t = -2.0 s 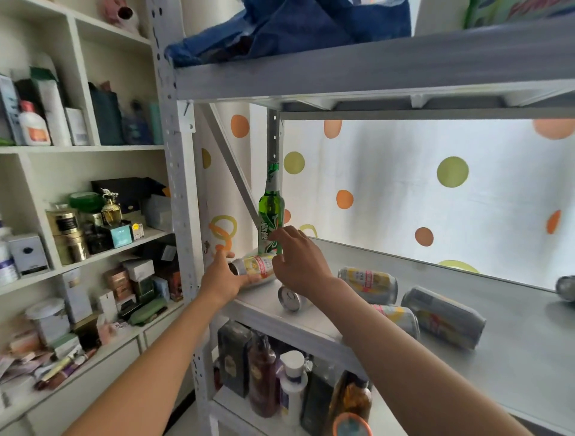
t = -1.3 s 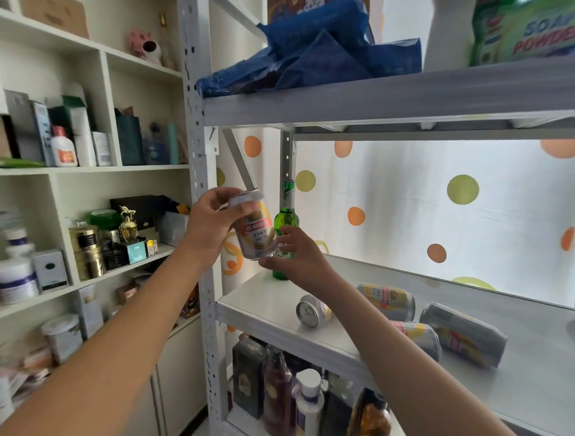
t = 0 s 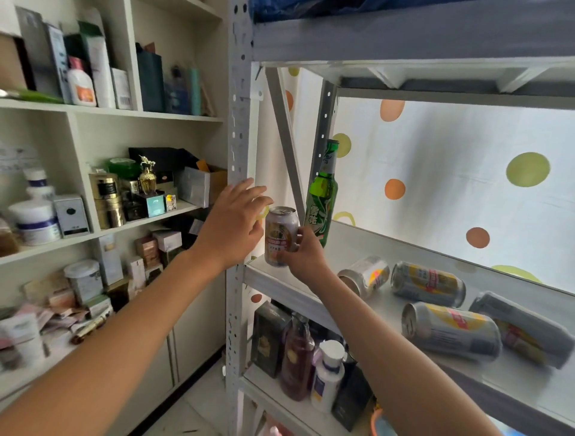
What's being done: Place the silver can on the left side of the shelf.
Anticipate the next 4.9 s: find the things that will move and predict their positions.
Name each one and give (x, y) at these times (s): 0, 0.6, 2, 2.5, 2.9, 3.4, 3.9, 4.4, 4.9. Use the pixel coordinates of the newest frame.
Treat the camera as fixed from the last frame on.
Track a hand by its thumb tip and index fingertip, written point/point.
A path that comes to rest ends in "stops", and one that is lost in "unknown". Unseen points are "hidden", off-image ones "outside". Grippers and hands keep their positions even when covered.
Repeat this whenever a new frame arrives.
silver can with yellow label: (364, 278) (364, 278) (371, 280) (368, 272) (366, 251) (353, 244) (326, 249) (315, 253) (318, 258)
left hand: (259, 221)/(270, 200) (257, 248)/(268, 221) (367, 304)/(352, 264) (366, 275)/(349, 245) (354, 240)/(350, 211) (341, 211)/(352, 196) (301, 220)/(315, 206) (289, 255)/(302, 233) (289, 270)/(307, 249)
right hand: (273, 254)/(288, 235) (273, 266)/(293, 238) (424, 286)/(404, 263) (428, 283)/(394, 246) (370, 276)/(371, 232) (327, 270)/(352, 242) (295, 269)/(324, 250) (290, 269)/(318, 258) (302, 273)/(345, 247)

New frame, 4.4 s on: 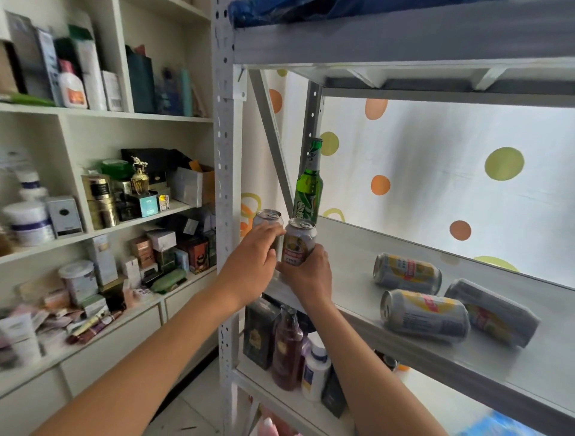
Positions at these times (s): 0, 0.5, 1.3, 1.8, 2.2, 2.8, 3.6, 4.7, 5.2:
silver can with yellow label: (425, 315) (425, 315) (425, 315) (437, 321) (445, 296) (381, 263) (336, 254) stops
left hand: (272, 247)/(285, 227) (272, 261)/(289, 241) (407, 305)/(407, 279) (422, 341)/(406, 287) (394, 295)/(439, 271) (344, 244)/(398, 234) (291, 249)/(304, 222) (405, 288)/(413, 260) (405, 297)/(403, 261)
right hand: (276, 262)/(304, 251) (286, 265)/(328, 240) (467, 306)/(461, 288) (468, 322)/(463, 301) (439, 326)/(449, 274) (359, 292)/(381, 262) (315, 277)/(341, 262) (458, 309)/(464, 279) (475, 313)/(479, 283)

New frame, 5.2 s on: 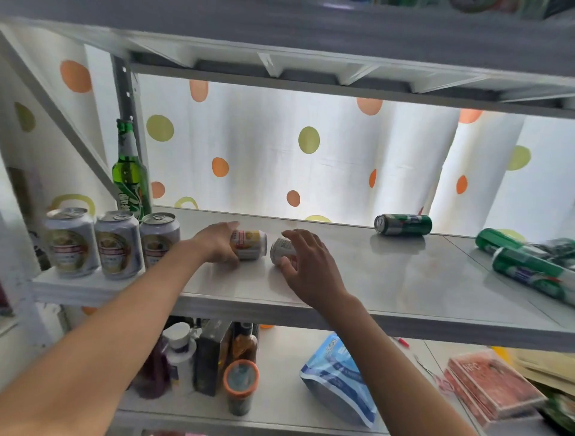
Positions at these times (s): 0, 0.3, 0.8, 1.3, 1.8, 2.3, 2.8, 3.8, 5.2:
silver can with yellow label: (245, 244) (249, 242) (231, 211) (210, 225) (205, 246) (206, 250) (206, 243) stops
silver can with yellow label: (285, 252) (285, 252) (285, 252) (285, 252) (285, 252) (285, 252) (285, 252) (313, 253) (260, 230)
left hand: (240, 265)/(238, 233) (247, 262)/(240, 246) (251, 230)/(218, 213) (220, 254)/(203, 226) (164, 279)/(164, 253) (177, 276)/(183, 249) (274, 276)/(282, 250) (293, 263)/(302, 242) (258, 244)/(250, 203)
right hand: (283, 260)/(284, 236) (281, 252)/(281, 234) (234, 201)/(257, 190) (212, 214)/(231, 202) (205, 241)/(214, 225) (208, 244)/(216, 221) (313, 267)/(316, 239) (323, 271)/(328, 248) (265, 224)/(270, 204)

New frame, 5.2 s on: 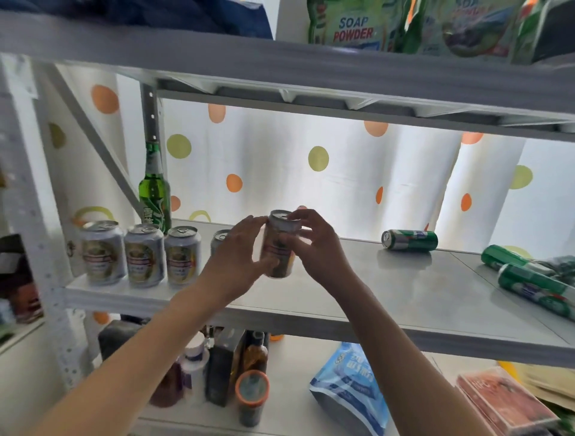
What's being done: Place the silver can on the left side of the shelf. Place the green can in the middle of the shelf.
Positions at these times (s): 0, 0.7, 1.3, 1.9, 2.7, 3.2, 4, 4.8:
silver can with yellow label: (279, 244) (263, 265) stops
tall green can: (410, 240) (410, 240) (410, 240) (410, 240) (410, 240) (410, 240) (415, 243) (454, 241)
left hand: (275, 257)/(267, 219) (240, 258)/(250, 232) (380, 290)/(391, 256) (555, 345)/outside (562, 273)/(571, 249) (442, 253)/(438, 233) (408, 253)/(406, 227) (451, 245)/(439, 220)
right hand: (282, 238)/(288, 220) (260, 261)/(263, 244) (411, 295)/(419, 269) outside outside (490, 240)/(483, 218) (455, 245)/(450, 226) (466, 246)/(460, 219)

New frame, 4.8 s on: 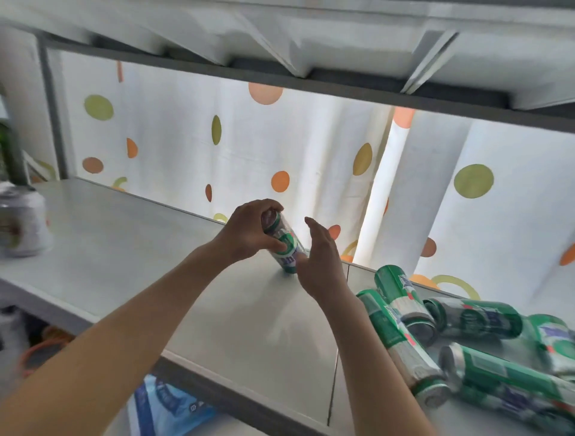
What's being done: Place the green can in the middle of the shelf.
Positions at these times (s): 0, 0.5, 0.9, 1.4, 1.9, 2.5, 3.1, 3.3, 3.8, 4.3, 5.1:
tall green can: (284, 241) (270, 247) (265, 267) (226, 272) (238, 276) stops
tall green can: (404, 347) (404, 347) (404, 347) (404, 347) (404, 347) (404, 347) (380, 357) (369, 357) (385, 349) (346, 298) (276, 302)
left hand: (283, 247)/(280, 211) (283, 216)/(275, 184) (289, 193)/(283, 170) (230, 217)/(238, 203) (280, 214)/(297, 204) (401, 290)/(434, 294) (364, 346)/(410, 325) (361, 360)/(399, 333) (367, 370)/(367, 325) (371, 332)/(334, 289) (220, 320)/(246, 289)
right hand: (299, 252)/(308, 215) (259, 277)/(274, 234) (239, 290)/(266, 250) (204, 295)/(234, 258) (263, 270)/(304, 212) (454, 308)/(450, 280) (459, 347)/(454, 331) (443, 348)/(436, 335) (404, 345)/(415, 324) (354, 293)/(392, 248) (271, 282)/(285, 252)

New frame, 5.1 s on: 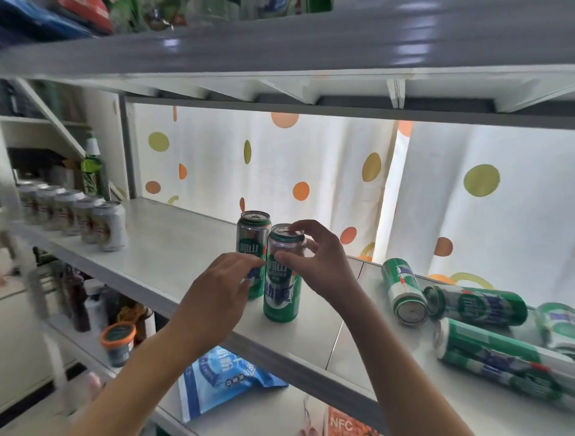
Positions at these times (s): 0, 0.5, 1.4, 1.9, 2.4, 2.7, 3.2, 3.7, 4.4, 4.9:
tall green can: (403, 289) (403, 289) (395, 290) (396, 296) (396, 281) (377, 272) (344, 278) (345, 298) stops
left hand: (243, 283)/(261, 261) (296, 280)/(321, 262) (380, 292)/(422, 286) (384, 310)/(401, 289) (423, 280)/(387, 225) (415, 264)/(368, 211) (304, 251)/(324, 238) (288, 261)/(318, 250) (454, 322)/(503, 318) (529, 412)/(512, 332)
right hand: (279, 256)/(288, 234) (326, 250)/(337, 225) (469, 300)/(471, 282) (445, 297)/(444, 282) (402, 256)/(418, 240) (381, 244)/(398, 221) (344, 239)/(359, 217) (345, 261)/(355, 236) (518, 307)/(520, 281) outside

